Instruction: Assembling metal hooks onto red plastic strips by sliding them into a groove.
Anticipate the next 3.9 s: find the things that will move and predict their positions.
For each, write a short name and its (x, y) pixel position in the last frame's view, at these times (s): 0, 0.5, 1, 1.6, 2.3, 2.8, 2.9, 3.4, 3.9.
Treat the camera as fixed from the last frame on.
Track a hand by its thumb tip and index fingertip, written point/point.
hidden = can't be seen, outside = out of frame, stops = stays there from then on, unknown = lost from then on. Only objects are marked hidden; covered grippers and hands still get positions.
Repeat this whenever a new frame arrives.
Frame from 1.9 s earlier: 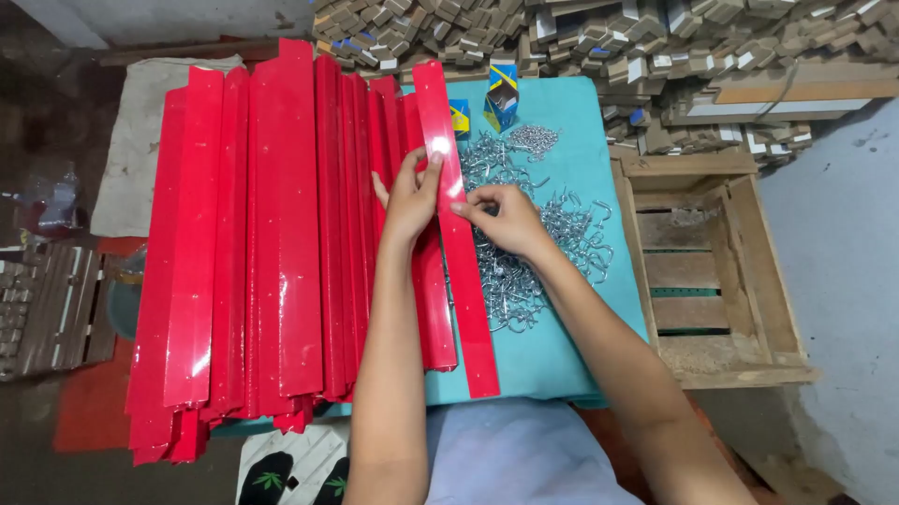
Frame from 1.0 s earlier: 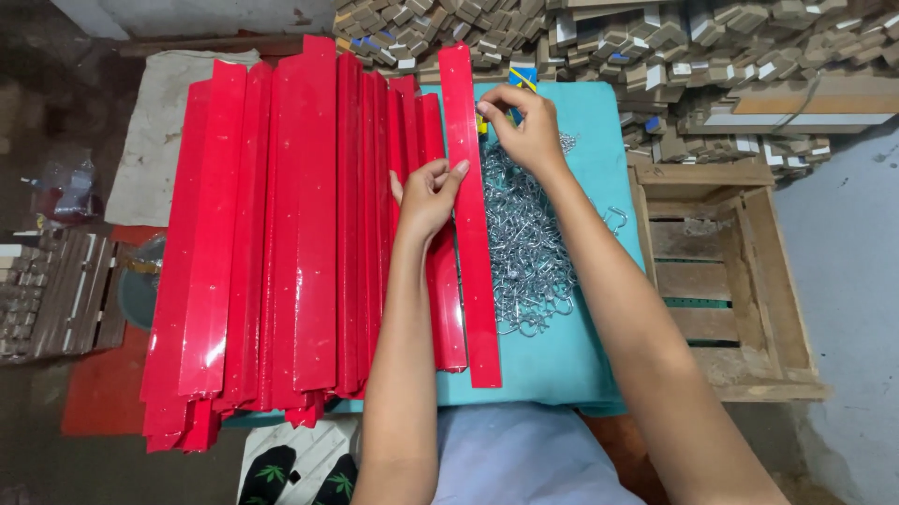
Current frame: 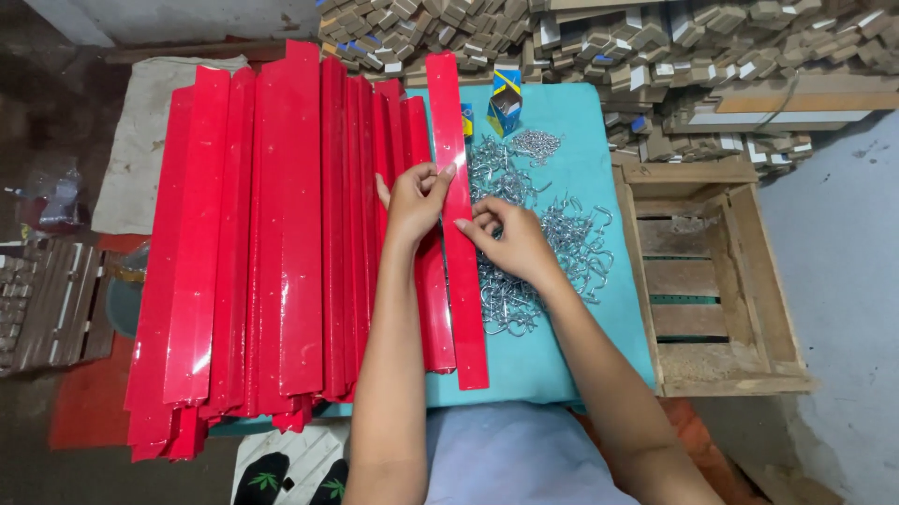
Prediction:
long red plastic strip: (458, 220) (459, 171) (459, 206) (460, 211) (444, 217) (441, 215) (442, 213) (438, 210) (434, 203)
small metal screw eye: hidden hidden hidden hidden (480, 271) (460, 281) stops
left hand: (453, 164)/(456, 179) (464, 228)/(445, 207) (460, 240)/(453, 229) (457, 232)/(451, 222) (428, 213)/(435, 210) (424, 209)/(430, 204) (425, 208)/(430, 204) (422, 209)/(425, 203) (415, 207)/(421, 201)
right hand: (463, 226)/(469, 216) (472, 192)/(471, 183) (571, 146)/(569, 128) (584, 157)/(584, 157) (483, 268)/(478, 256) (469, 283)/(463, 272) stops

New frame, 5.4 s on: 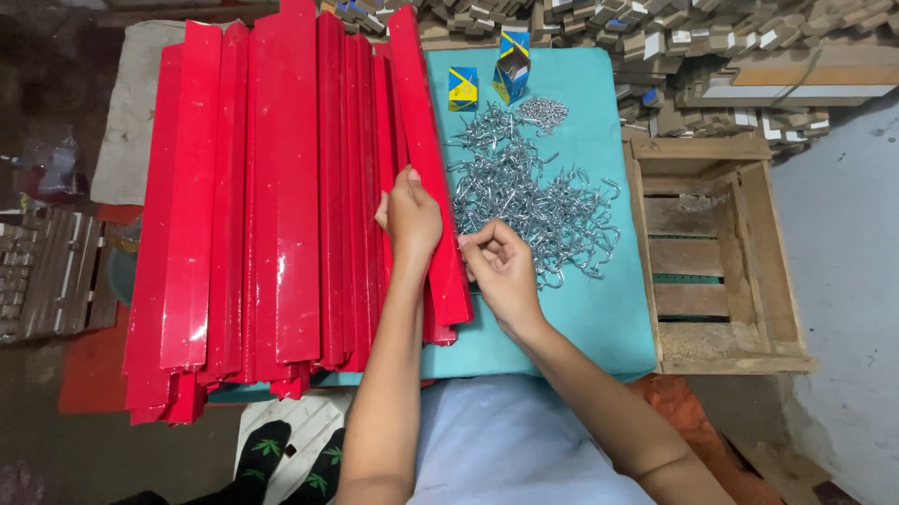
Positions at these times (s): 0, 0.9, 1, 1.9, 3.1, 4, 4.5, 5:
right hand: (463, 241)/(466, 247) (462, 240)/(460, 238) (463, 237)/(463, 239) (470, 247)/(467, 227) (475, 252)/(467, 228) (460, 243)/(458, 242) stops

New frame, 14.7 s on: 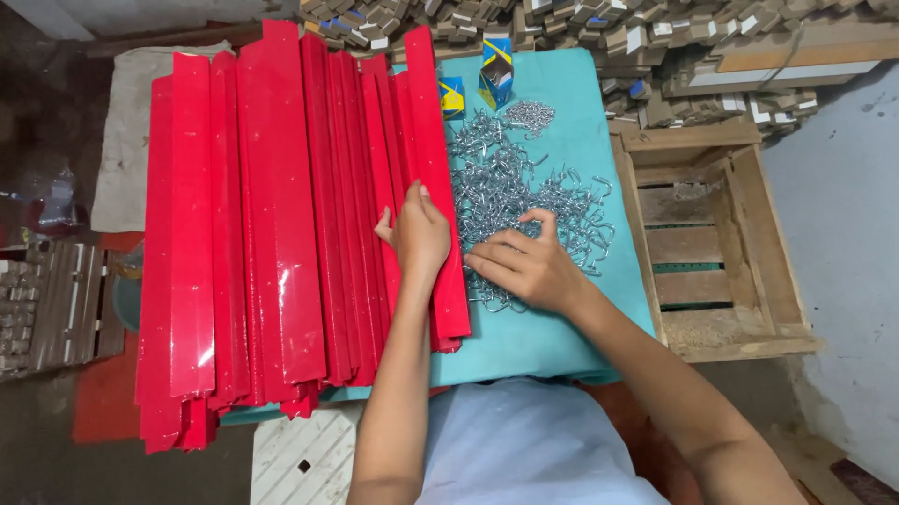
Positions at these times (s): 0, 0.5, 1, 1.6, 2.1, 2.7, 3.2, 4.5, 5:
long red plastic strip: (437, 182) (435, 182) (435, 182) (435, 181) (436, 181) (435, 179) (432, 170) (456, 204) (451, 202)
small metal screw eye: (465, 261) (463, 267) (469, 267) (469, 261) (474, 257) (470, 256) (471, 263) (362, 218) hidden
left hand: (425, 190)/(425, 185) (424, 192)/(425, 186) (424, 194)/(424, 189) (425, 191)/(424, 186) (428, 190)/(425, 186) (426, 192)/(425, 188) (425, 193)/(422, 185) (359, 246)/(346, 230) (422, 356)/(408, 305)
right hand: (474, 258)/(474, 262) (464, 263)/(473, 268) (475, 271)/(473, 260) (471, 259)/(471, 266) (482, 260)/(479, 257) (479, 261)/(472, 258) (473, 264)/(472, 269) (584, 138)/(578, 123) (472, 49)/(488, 28)

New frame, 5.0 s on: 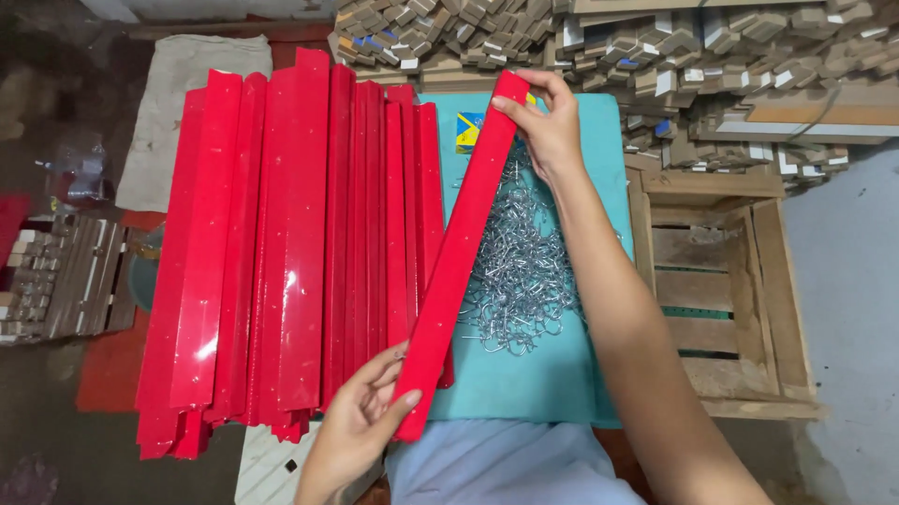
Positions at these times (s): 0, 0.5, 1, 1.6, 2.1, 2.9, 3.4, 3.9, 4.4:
long red plastic strip: (462, 248) (441, 228) (442, 232) (448, 232) (453, 231) (455, 217) (449, 207) stops
small metal screw eye: hidden hidden hidden hidden (440, 317) hidden hidden (430, 287) (433, 289)
silver metal hook: hidden hidden hidden hidden hidden hidden hidden (533, 225) (531, 199)
left hand: (417, 399)/(409, 345) (434, 353)/(421, 318) (442, 337)/(430, 305) (451, 336)/(435, 303) (461, 339)/(447, 308) (468, 309)/(456, 254) (448, 298)/(434, 264) (444, 281)/(432, 260) (446, 284)/(434, 263)
right hand: (499, 99)/(517, 79) (516, 214)/(514, 187) (537, 197)/(532, 200) (558, 190)/(548, 197) (532, 217)/(535, 209) (527, 223)/(529, 223) (533, 221)/(536, 220) (546, 222)/(550, 221) (549, 218)/(533, 197)

